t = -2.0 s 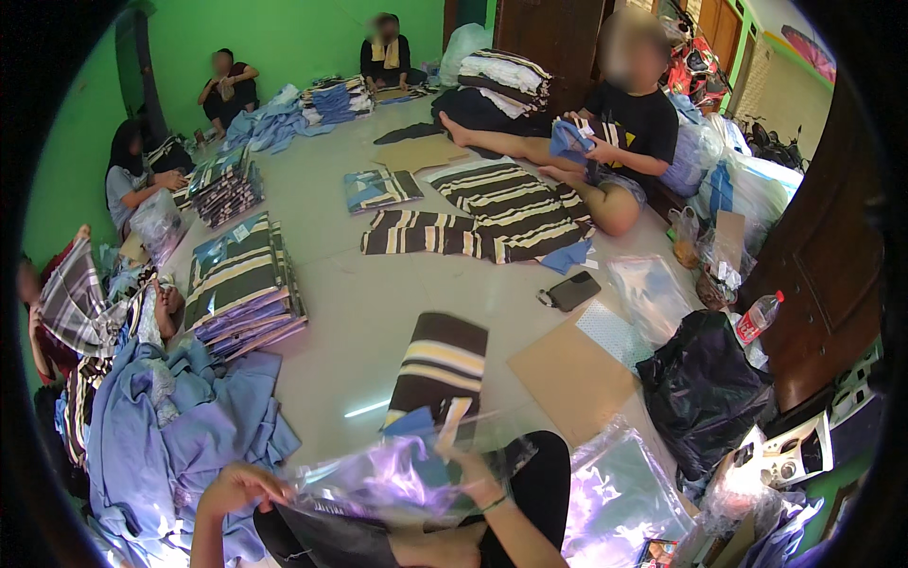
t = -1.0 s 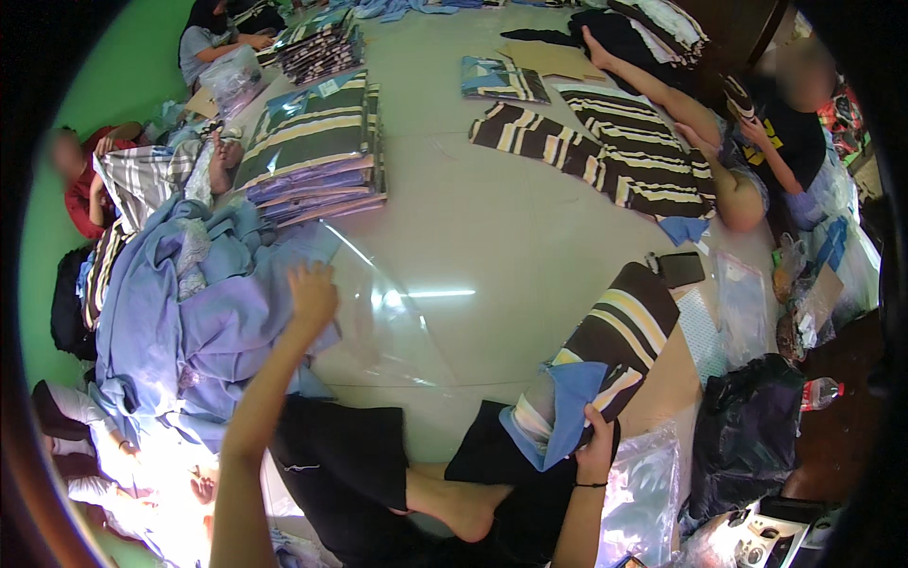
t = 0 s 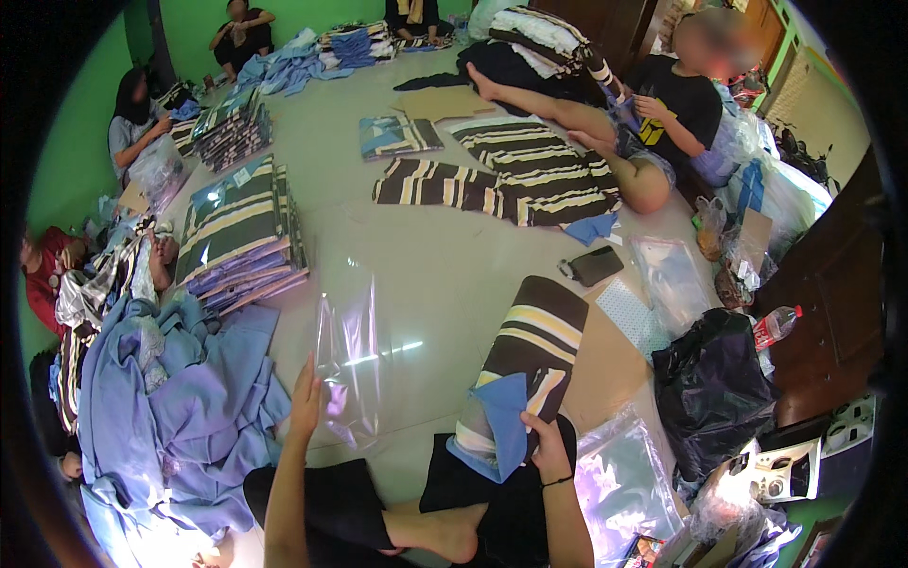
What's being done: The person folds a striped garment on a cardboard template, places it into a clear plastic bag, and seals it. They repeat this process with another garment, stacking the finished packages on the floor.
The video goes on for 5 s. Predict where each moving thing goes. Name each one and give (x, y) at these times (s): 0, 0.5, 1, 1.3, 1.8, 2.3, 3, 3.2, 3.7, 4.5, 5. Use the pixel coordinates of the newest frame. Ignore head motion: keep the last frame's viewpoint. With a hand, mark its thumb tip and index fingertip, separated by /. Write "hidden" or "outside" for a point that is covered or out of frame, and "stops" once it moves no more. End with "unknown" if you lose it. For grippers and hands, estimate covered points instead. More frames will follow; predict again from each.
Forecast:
folded brown striped shirt with blue collar: (525, 375) (514, 376) (440, 436) (450, 449) (434, 451) (405, 427) (392, 371) (380, 368) (399, 344) (419, 348) (409, 366)
clear plastic bag: (349, 355) (366, 368) (377, 341) (380, 351) (390, 344) (385, 380) (385, 346) (374, 346) (389, 337) (411, 341) (401, 355)
left hand: (317, 378)/(310, 355) (392, 409)/(379, 375) (414, 388)/(406, 377) (411, 395)/(407, 386) (391, 365)/(392, 366) (424, 425)/(424, 419) (380, 409)/(379, 402) (379, 409)/(383, 411) (398, 401)/(400, 406) (388, 392)/(391, 396) (373, 399)/(367, 398)
right hand: (522, 415)/(526, 395) (517, 416)/(522, 398) (444, 472)/(459, 447) (453, 488)/(475, 462) (458, 486)/(456, 453) (432, 462)/(428, 434) (410, 400)/(412, 377) (401, 395)/(407, 363) (426, 388)/(418, 348) (422, 387)/(414, 351) (426, 438)/(417, 418)

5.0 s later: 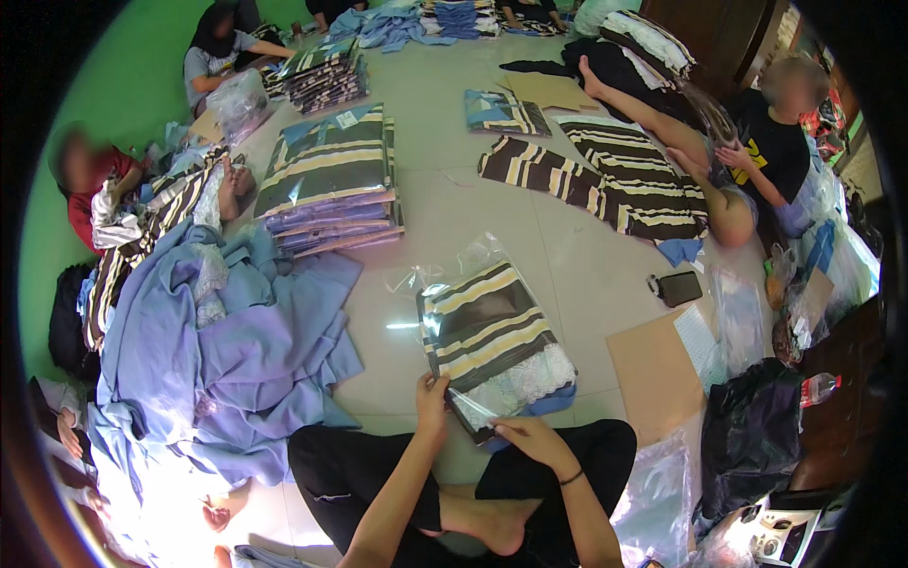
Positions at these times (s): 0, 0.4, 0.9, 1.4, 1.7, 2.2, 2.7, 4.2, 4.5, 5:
folded brown striped shirt with blue collar: (494, 348) (484, 349) (485, 351) (472, 339) (473, 337) (482, 305) (489, 337) (468, 320) (468, 320) (471, 309)
clear plastic bag: (488, 335) (479, 337) (484, 340) (472, 328) (472, 330) (481, 303) (488, 333) (468, 323) (467, 326) (471, 313)
left hand: (449, 374)/(438, 371) (441, 378)/(434, 376) (426, 349)/(423, 355) (403, 353)/(399, 359) (413, 387)/(411, 399) (380, 288)/(378, 283) (346, 229)/(343, 218) (453, 442)/(438, 392) (435, 420)/(418, 400) (411, 374)/(404, 380)
right hand: (498, 424)/(491, 402) (488, 387)/(488, 359) (560, 373)/(562, 369) (549, 380)/(545, 382) (547, 388)/(544, 388) (576, 321)/(567, 319) (636, 257)/(626, 246) (493, 422)/(510, 390) (478, 443)/(479, 418) (491, 365)/(490, 336)

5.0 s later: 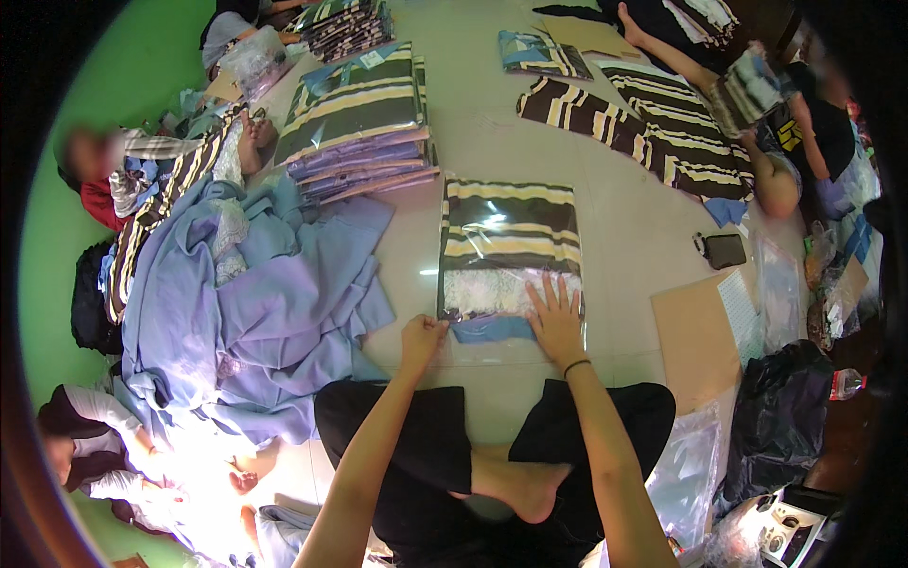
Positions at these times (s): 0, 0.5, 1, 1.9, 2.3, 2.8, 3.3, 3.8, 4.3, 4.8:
folded brown striped shirt with blue collar: (511, 256) (510, 256) (510, 256) (510, 256) (511, 270) (509, 276) (508, 276) (503, 278) (494, 279) (502, 308)
clear plastic bag: (511, 260) (509, 260) (509, 262) (511, 263) (513, 273) (511, 277) (510, 276) (506, 278) (499, 280) (504, 308)
left hand: (445, 324)/(438, 330) (435, 340)/(437, 348) (436, 345)/(437, 351) (424, 345)/(431, 334) (425, 347)/(425, 342) (427, 310)/(424, 314) (432, 314)/(423, 315) (457, 347)/(461, 313) (430, 308)/(410, 277) (470, 297)/(465, 271)
right hand: (530, 316)/(530, 285) (447, 357)/(440, 350) (446, 351)/(445, 351) (598, 343)/(592, 336) (580, 349)/(585, 344) (585, 322)/(589, 328) (578, 326)/(587, 323) (506, 360)/(511, 318) (577, 303)/(584, 283) (515, 294)/(522, 261)

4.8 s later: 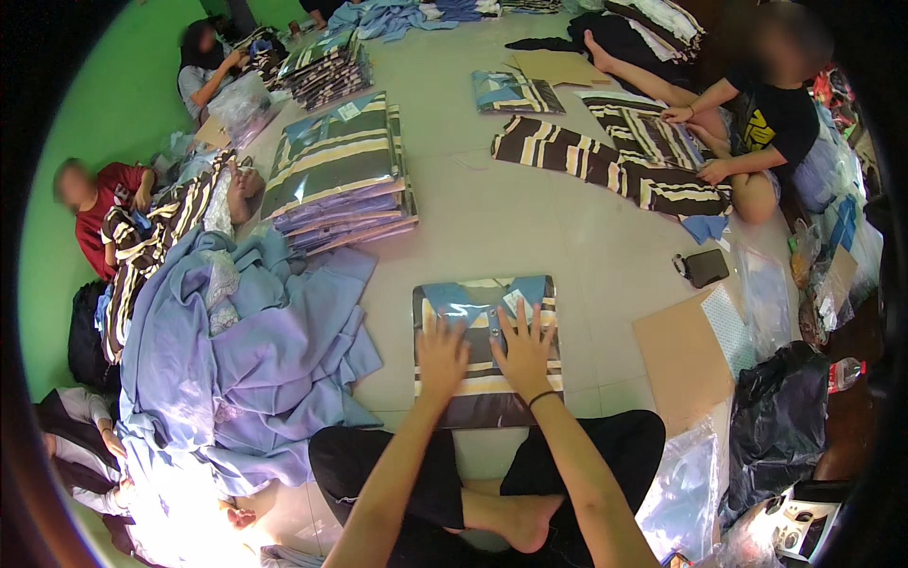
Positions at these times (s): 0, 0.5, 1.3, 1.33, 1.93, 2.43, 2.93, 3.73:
folded brown striped shirt with blue collar: (487, 349) (485, 353) (482, 356) (483, 356) (483, 361) (495, 418) (495, 127) (350, 146)
clear plastic bag: (487, 349) (485, 353) (482, 355) (483, 356) (483, 361) (496, 417) (468, 114) (339, 145)
left hand: (454, 341)/(448, 316) (471, 359)/(470, 330) (454, 326)/(435, 299) (454, 326)/(434, 299) (434, 341)/(427, 331) (494, 510)/(522, 494) (381, 448)/(371, 430) (374, 451)/(371, 439)
right hand: (497, 335)/(502, 303) (493, 351)/(500, 320) (507, 322)/(520, 294) (508, 322)/(520, 294) (520, 353)/(529, 331) (631, 355)/(576, 368) (459, 229)/(466, 162) (326, 199)/(310, 171)

